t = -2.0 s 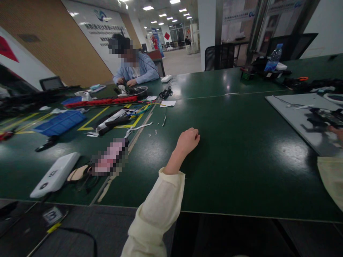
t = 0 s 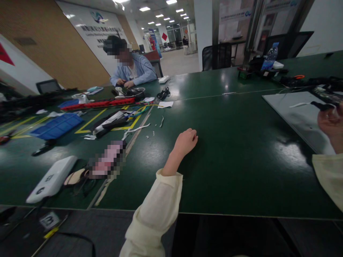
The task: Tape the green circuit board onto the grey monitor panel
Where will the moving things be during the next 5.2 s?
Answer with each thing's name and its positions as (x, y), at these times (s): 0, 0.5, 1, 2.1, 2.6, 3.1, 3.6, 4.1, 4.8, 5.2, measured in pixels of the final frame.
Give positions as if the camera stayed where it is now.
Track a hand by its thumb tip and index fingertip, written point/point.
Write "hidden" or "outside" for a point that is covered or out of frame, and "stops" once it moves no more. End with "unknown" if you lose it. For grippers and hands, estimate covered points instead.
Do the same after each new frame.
green circuit board in black bracket: hidden (301, 106) (245, 117) hidden (220, 142) (220, 143) (220, 138) (220, 137) (220, 144) (219, 145)
white tape strip: hidden (297, 110) (259, 127) (231, 160) stops
white tape strip: hidden hidden (342, 127) (342, 127) (340, 114) (338, 102) (203, 143) (200, 150) stops
white tape strip: (300, 104) (300, 104) (300, 104) (300, 104) (300, 104) (300, 104) (300, 104) (300, 104) (300, 104) (294, 109)
left hand: (197, 137)/(195, 140) (197, 137)/(195, 140) (194, 130)/(194, 132) unknown

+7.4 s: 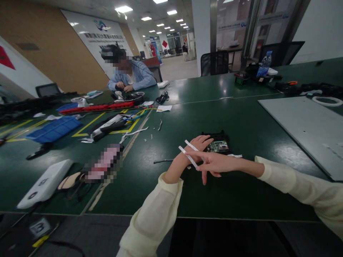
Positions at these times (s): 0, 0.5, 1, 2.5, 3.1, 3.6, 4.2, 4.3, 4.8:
green circuit board in black bracket: (218, 145) (217, 145) (217, 145) (210, 133) (220, 142) stops
grey monitor panel: (312, 131) (312, 131) (313, 127) (250, 164) (229, 155) (228, 154) (226, 152) stops
white tape strip: (235, 156) (235, 156) (235, 156) (226, 142) (234, 155) (235, 152) stops
white tape strip: (192, 146) (198, 152) (197, 152) (188, 143) (200, 149) (202, 147) (182, 167) (184, 166) (186, 164)
white tape strip: (188, 156) (190, 158) (190, 157) (182, 153) (194, 158) (197, 154) (178, 183) (179, 182) (183, 180)
left hand: (208, 154)/(213, 141) (213, 155)/(213, 141) (215, 156)/(213, 141) (207, 142)/(200, 133) (218, 153)/(211, 141) (222, 153)/(214, 139) (195, 159)/(189, 154) (194, 157)/(190, 155) (196, 156)/(194, 153)
right hand: (198, 171)/(187, 153) (250, 113)/(255, 105) (270, 114)/(278, 114) (217, 202)/(205, 178) (213, 203)/(200, 200) (210, 204)/(197, 200) stops

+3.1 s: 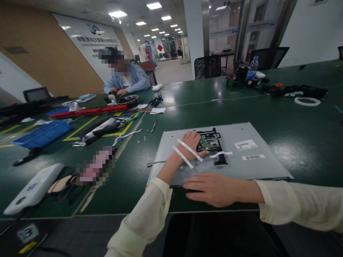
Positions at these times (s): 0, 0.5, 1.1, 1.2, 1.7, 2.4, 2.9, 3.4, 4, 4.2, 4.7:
white tape strip: (190, 149) (193, 148) (173, 166) (175, 166) (177, 164) (198, 143) (199, 144) stops
white tape strip: (183, 157) (186, 155) (170, 182) (171, 180) (174, 179) (191, 148) (191, 151) stops
left hand: (207, 152)/(201, 141) (211, 152)/(204, 140) (185, 159)/(180, 154) (184, 157)/(181, 155) (186, 155)/(184, 153) (212, 150)/(209, 132) (214, 147)/(211, 132) stops
right hand: (200, 198)/(188, 197) (197, 199)/(186, 196) (198, 198)/(187, 195) (199, 198)/(187, 195) (199, 198)/(187, 194) (201, 190)/(188, 189) (199, 187)/(188, 187) (199, 187)/(188, 186) (200, 188)/(193, 190) (218, 156)/(211, 156) (228, 146)/(227, 147)

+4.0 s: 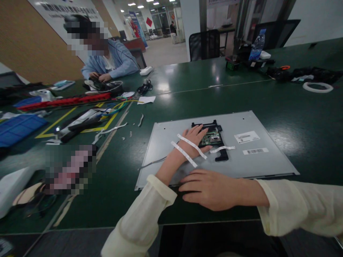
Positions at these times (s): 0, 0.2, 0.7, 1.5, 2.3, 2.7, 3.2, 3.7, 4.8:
right hand: (194, 202)/(185, 203) (217, 162)/(207, 162) (227, 146)/(225, 146) (229, 143)/(231, 147) (231, 150)/(231, 152) (232, 151)/(233, 153) (234, 150)/(231, 149) (231, 155)/(225, 145) (234, 149)/(232, 150)

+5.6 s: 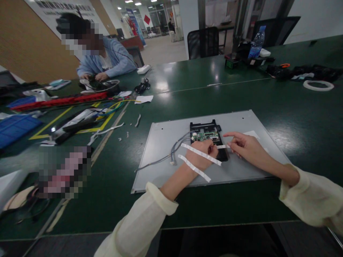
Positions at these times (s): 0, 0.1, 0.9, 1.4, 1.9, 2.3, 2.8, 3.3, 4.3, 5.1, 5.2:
white tape strip: (202, 153) (202, 153) (205, 154) (203, 153) (200, 151) (214, 128) (213, 120) (211, 125) (214, 126) stops
white tape strip: (195, 168) (195, 168) (198, 168) (195, 167) (194, 166) (193, 165) (193, 166) (186, 158) (192, 140) stops
left hand: (214, 147)/(211, 153) (214, 148)/(211, 153) (215, 149)/(209, 152) (210, 150)/(206, 152) (209, 149)/(205, 152) (208, 150)/(205, 153) (208, 150)/(205, 152) (201, 133)/(199, 136) (203, 128)/(210, 124) stops
right hand: (229, 145)/(223, 138) (229, 144)/(223, 137) (227, 147)/(222, 140) (229, 146)/(224, 140) (225, 162)/(218, 162) (238, 133)/(232, 132) (225, 127)/(222, 127) (225, 135)/(226, 135) (226, 137)/(225, 137) stops

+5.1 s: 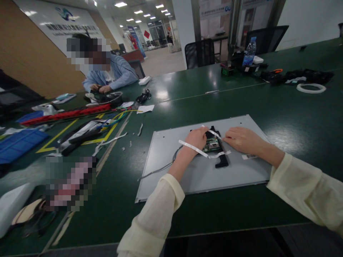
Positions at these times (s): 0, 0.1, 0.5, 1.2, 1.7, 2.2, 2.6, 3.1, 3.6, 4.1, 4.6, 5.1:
white tape strip: (193, 148) (193, 148) (194, 149) (194, 149) (194, 149) (187, 150) (193, 156) (192, 156) (201, 147) (188, 148) (175, 154) (177, 158)
left hand: (203, 135)/(209, 130) (203, 135)/(209, 130) (203, 135)/(208, 130) (204, 135)/(208, 130) (203, 135)/(206, 130) (196, 132)/(199, 121) (203, 136)/(206, 131) (203, 137)/(205, 131) (179, 126)/(186, 132) (183, 138)/(183, 140) (176, 152)/(177, 145) (175, 152)/(177, 152)
right hand: (227, 141)/(227, 142) (228, 141)/(227, 142) (230, 142)/(223, 142) (229, 140)/(220, 139) (227, 139)/(223, 140) (230, 132)/(226, 130) (218, 164)/(206, 162) (215, 166)/(209, 165) (221, 151)/(216, 149) (201, 154)/(195, 154) (185, 170)/(185, 168) (187, 170)/(185, 170)

